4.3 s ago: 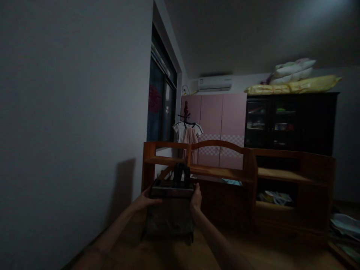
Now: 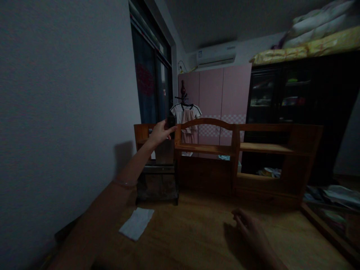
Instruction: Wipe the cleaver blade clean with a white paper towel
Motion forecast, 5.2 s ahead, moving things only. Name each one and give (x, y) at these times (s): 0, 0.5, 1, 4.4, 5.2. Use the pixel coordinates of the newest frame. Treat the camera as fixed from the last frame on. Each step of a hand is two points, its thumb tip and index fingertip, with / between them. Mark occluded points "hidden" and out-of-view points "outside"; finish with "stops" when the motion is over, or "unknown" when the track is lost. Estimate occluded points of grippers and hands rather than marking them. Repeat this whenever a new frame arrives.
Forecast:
white paper towel: (137, 224) (137, 224) (137, 224) (201, 205) (217, 206)
steel cleaver with black handle: (166, 144) (174, 114) (231, 207) (222, 225) (224, 240)
left hand: (179, 128)/(175, 126) (182, 103)/(178, 96) outside (205, 200)/(209, 201) (208, 217)/(222, 206)
right hand: (237, 216)/(232, 215) (234, 208)/(231, 212) (250, 219)/(237, 217) (222, 214)/(218, 216) (221, 220)/(222, 208)

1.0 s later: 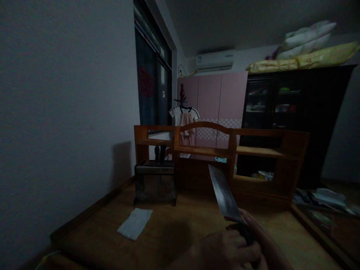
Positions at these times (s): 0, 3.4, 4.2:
white paper towel: (135, 224) (200, 204) (215, 205)
steel cleaver with black handle: (228, 205) (218, 223) (220, 237)
left hand: (256, 262)/(266, 267) (202, 200)/(206, 201) (206, 216)/(219, 206)
right hand: (245, 215)/(233, 214) (219, 213)/(215, 216) (218, 218)/(219, 207)

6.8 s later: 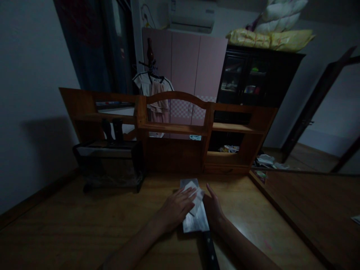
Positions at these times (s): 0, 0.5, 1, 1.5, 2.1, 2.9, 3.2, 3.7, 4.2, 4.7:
white paper towel: (194, 197) (195, 196) (186, 191) (199, 207) (196, 196) (192, 190) (205, 198) (196, 188) stops
steel cleaver with black handle: (197, 221) (198, 218) (199, 216) (199, 216) (199, 217) (204, 206) stops
left hand: (193, 205)/(201, 194) (192, 206)/(199, 191) (190, 201)/(195, 188) (196, 214)/(204, 201) (194, 208)/(200, 192) (194, 202)/(195, 186) (211, 217)/(211, 195) (194, 197)/(196, 182) stops

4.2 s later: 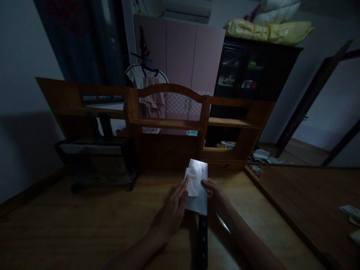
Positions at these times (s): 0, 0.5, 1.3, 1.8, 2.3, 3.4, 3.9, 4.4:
white paper towel: (192, 182) (192, 183) (194, 184) (194, 184) (207, 203) (197, 195) (191, 189) (199, 192)
left hand: (187, 193)/(188, 178) (187, 192)/(189, 178) (192, 196)/(193, 179) (194, 199)/(195, 180) (209, 223)/(214, 202) (199, 207)/(204, 194) (194, 200)/(197, 185) (201, 210)/(206, 192)

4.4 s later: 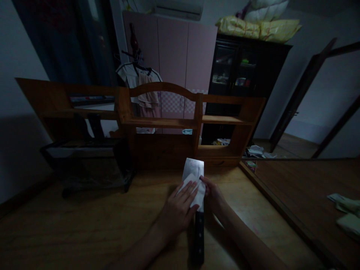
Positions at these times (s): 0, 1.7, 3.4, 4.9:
white paper towel: (195, 190) (201, 201) (204, 198) (192, 184)
left hand: (197, 207)/(201, 189) (202, 217)/(210, 200) (204, 226)/(211, 201) (188, 199)/(192, 182)

